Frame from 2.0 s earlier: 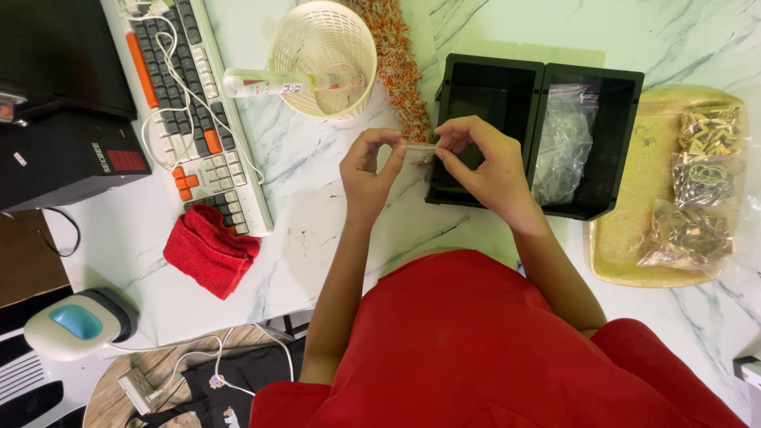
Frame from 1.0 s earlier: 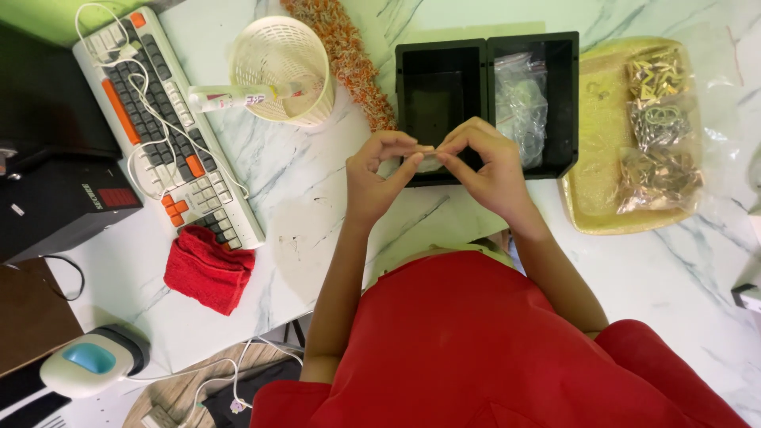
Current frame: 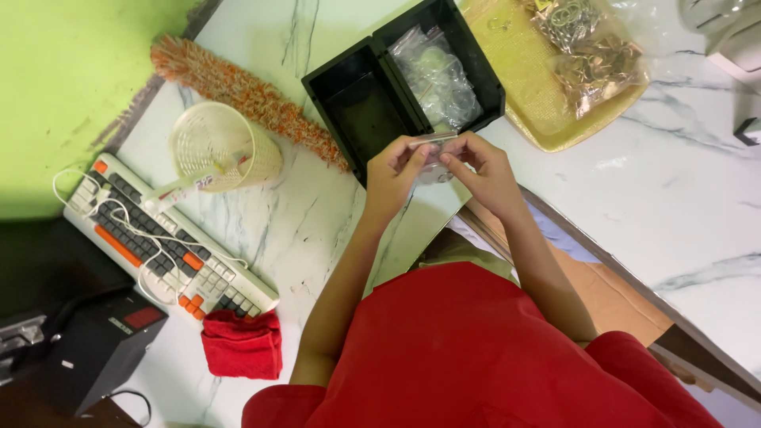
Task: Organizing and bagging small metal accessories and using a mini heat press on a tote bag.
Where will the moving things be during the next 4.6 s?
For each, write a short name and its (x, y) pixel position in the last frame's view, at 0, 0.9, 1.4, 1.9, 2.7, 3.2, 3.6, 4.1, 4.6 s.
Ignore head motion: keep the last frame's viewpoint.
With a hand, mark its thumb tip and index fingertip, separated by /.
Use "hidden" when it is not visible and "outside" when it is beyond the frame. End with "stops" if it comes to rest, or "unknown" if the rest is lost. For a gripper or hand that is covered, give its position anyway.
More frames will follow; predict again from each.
small clear zip bags of metal rings: (435, 157) (455, 57) (459, 38) (478, 30) (481, 43) (482, 33) (485, 37) (480, 70) (491, 51)
left hand: (424, 149)/(431, 144) (412, 48)/(414, 52) (452, 36)/(446, 29) (476, 21)/(471, 12) (467, 31)/(461, 29) (477, 34)/(473, 19) (461, 44)/(452, 42) (462, 51)/(454, 48) (490, 41)/(480, 27)
right hand: (443, 159)/(445, 156) (471, 52)/(475, 45) (474, 31)/(480, 20) (490, 18)/(488, 11) (499, 31)/(498, 25) (493, 21)/(491, 16) (500, 30)/(500, 30) (493, 55)/(492, 54) (494, 45)/(493, 39)

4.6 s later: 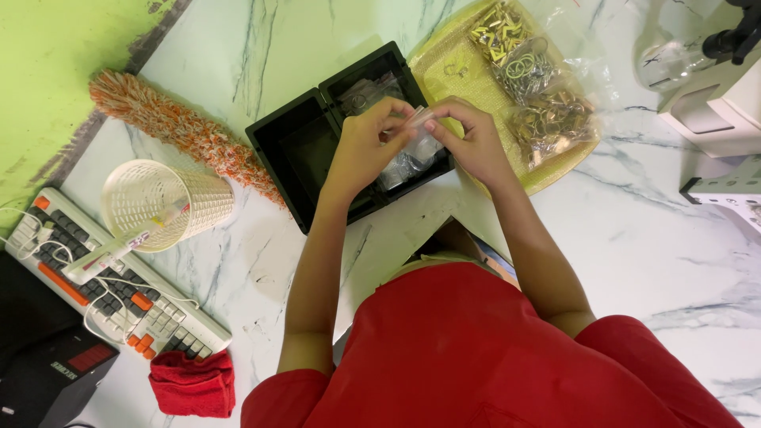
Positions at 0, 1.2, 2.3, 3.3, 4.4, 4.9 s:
small clear zip bags of metal rings: (422, 136) (539, 149) (580, 147) hidden (548, 181) (548, 181)
small clear zip bags of metal rings: hidden hidden hidden hidden (383, 129) (417, 127)
left hand: (418, 131)/(409, 114) (509, 138)/(515, 128) (566, 146)/(582, 117) (499, 176)/(502, 154) (370, 121)/(365, 113) (390, 117)/(384, 106)
right hand: (427, 127)/(427, 120) (532, 168)/(547, 134) (544, 170)/(613, 124) (510, 148)/(515, 133) (376, 126)/(381, 106) (422, 108)/(428, 99)

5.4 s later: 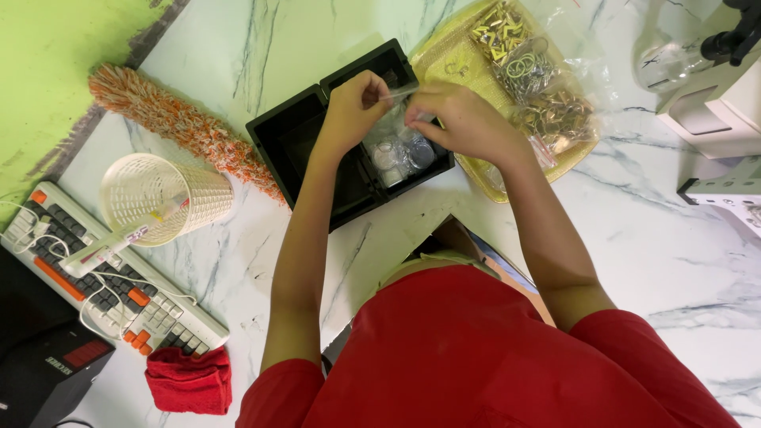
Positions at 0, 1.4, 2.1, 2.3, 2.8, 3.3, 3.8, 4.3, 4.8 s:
small clear zip bags of metal rings: (400, 107) (395, 92) (397, 97) (400, 100) (386, 110) (385, 108) (388, 116) stops
left hand: (388, 101)/(382, 96) (365, 98)/(363, 81) (368, 113)/(371, 103) (365, 107)/(365, 94) (389, 97)/(389, 87) (380, 87)/(381, 68) (366, 113)/(367, 106) (391, 106)/(379, 100) (390, 102)/(399, 89)
right hand: (414, 129)/(414, 122) (410, 87)/(417, 79) (413, 96)/(419, 89) (414, 100)/(418, 95) (394, 119)/(396, 110) (396, 105)/(402, 91) (402, 113)/(410, 105) (399, 133)/(406, 123) (391, 121)/(399, 107)

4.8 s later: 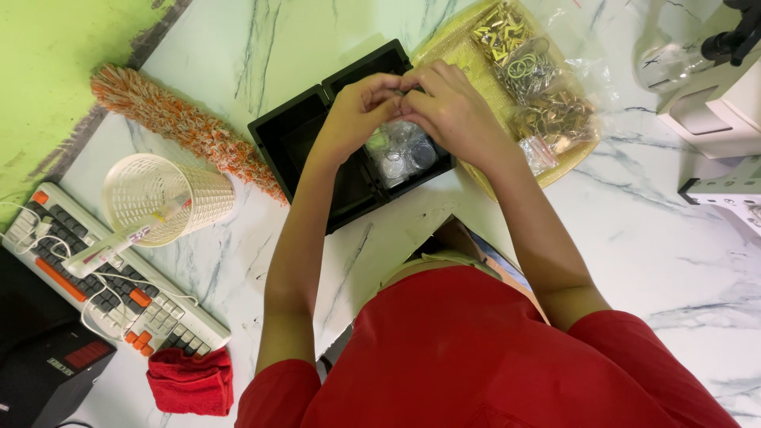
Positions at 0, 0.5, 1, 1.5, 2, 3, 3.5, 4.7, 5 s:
small clear zip bags of metal rings: (400, 117) (442, 105) (533, 101) (528, 117) (518, 120) stops
small clear zip bag of metal rings: hidden hidden hidden hidden (399, 100) (401, 104) (407, 106) (408, 117) (401, 111)
left hand: (399, 101)/(408, 88) (452, 129)/(447, 92) (509, 125)/(501, 101) (499, 135)/(494, 120) (497, 111)/(494, 91) (388, 102)/(387, 91) (400, 96)/(398, 84) (399, 112)/(401, 105) (403, 91)/(402, 81)
right hand: (401, 121)/(410, 108) (452, 100)/(450, 80) (535, 95)/(537, 87) (531, 107)/(535, 99) (523, 108)/(534, 91) (434, 75)/(430, 67) (416, 88)/(409, 65) (427, 134)/(424, 126) (424, 144)/(422, 137)

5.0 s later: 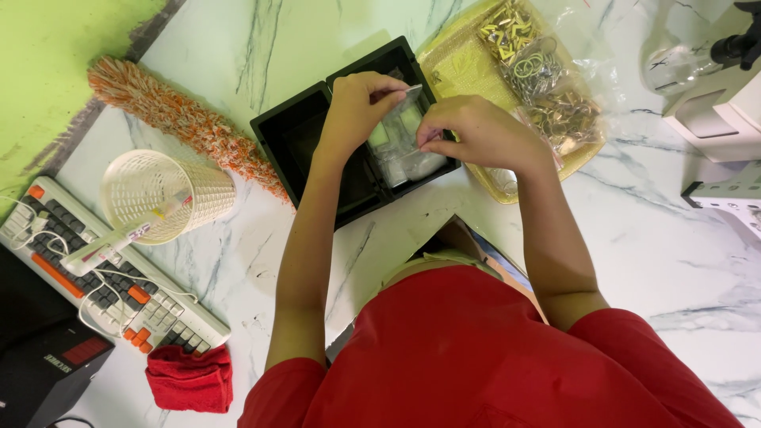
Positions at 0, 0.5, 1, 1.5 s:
small clear zip bag of metal rings: (402, 117) (411, 121) (420, 111) (428, 108)
left hand: (404, 96)/(403, 85) (407, 104)/(407, 70) (405, 95)/(405, 84) (403, 148)/(401, 134)
right hand: (425, 151)/(424, 144) (416, 110)/(425, 102) (427, 97)/(434, 89) (434, 98)/(439, 90)

